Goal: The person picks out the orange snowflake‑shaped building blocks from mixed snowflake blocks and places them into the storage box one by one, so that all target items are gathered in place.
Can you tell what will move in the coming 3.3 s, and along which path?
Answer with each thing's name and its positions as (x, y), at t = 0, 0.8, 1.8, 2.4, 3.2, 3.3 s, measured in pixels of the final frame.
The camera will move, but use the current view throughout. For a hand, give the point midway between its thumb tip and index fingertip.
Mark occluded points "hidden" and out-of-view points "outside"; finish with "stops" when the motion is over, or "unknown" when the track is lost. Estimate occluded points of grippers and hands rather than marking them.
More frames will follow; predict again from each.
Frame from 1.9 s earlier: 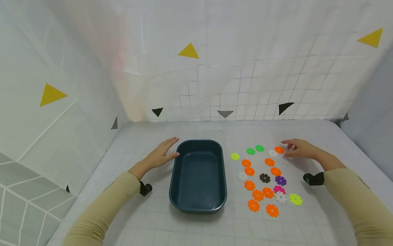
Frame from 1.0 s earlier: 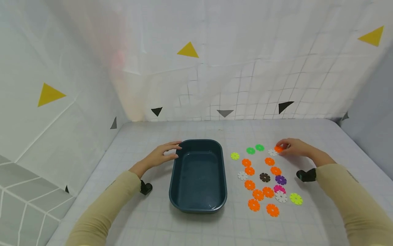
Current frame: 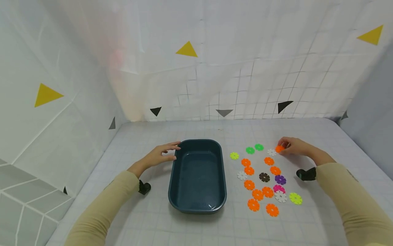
orange snowflake block: (279, 149) (281, 149) (280, 141) (274, 134) (251, 125) (248, 126)
right hand: (282, 150) (282, 149) (282, 141) (277, 135) (254, 126) (251, 126)

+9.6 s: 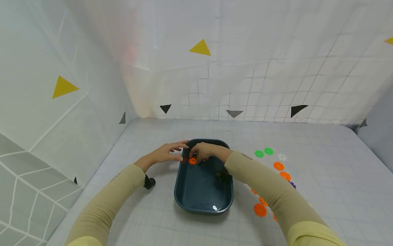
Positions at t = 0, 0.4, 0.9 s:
right hand: (197, 160) (198, 160) (200, 152)

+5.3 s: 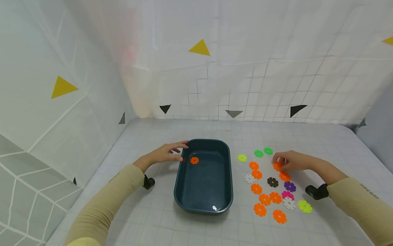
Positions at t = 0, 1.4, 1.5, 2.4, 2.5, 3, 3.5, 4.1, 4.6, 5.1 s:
orange snowflake block: (278, 166) (278, 165) (277, 164) (273, 156) (273, 154) (269, 151) (265, 148) (260, 144) (255, 140) (246, 138)
right hand: (280, 169) (280, 167) (280, 166) (277, 158) (276, 157) (273, 155) (270, 152) (264, 148) (259, 144) (250, 142)

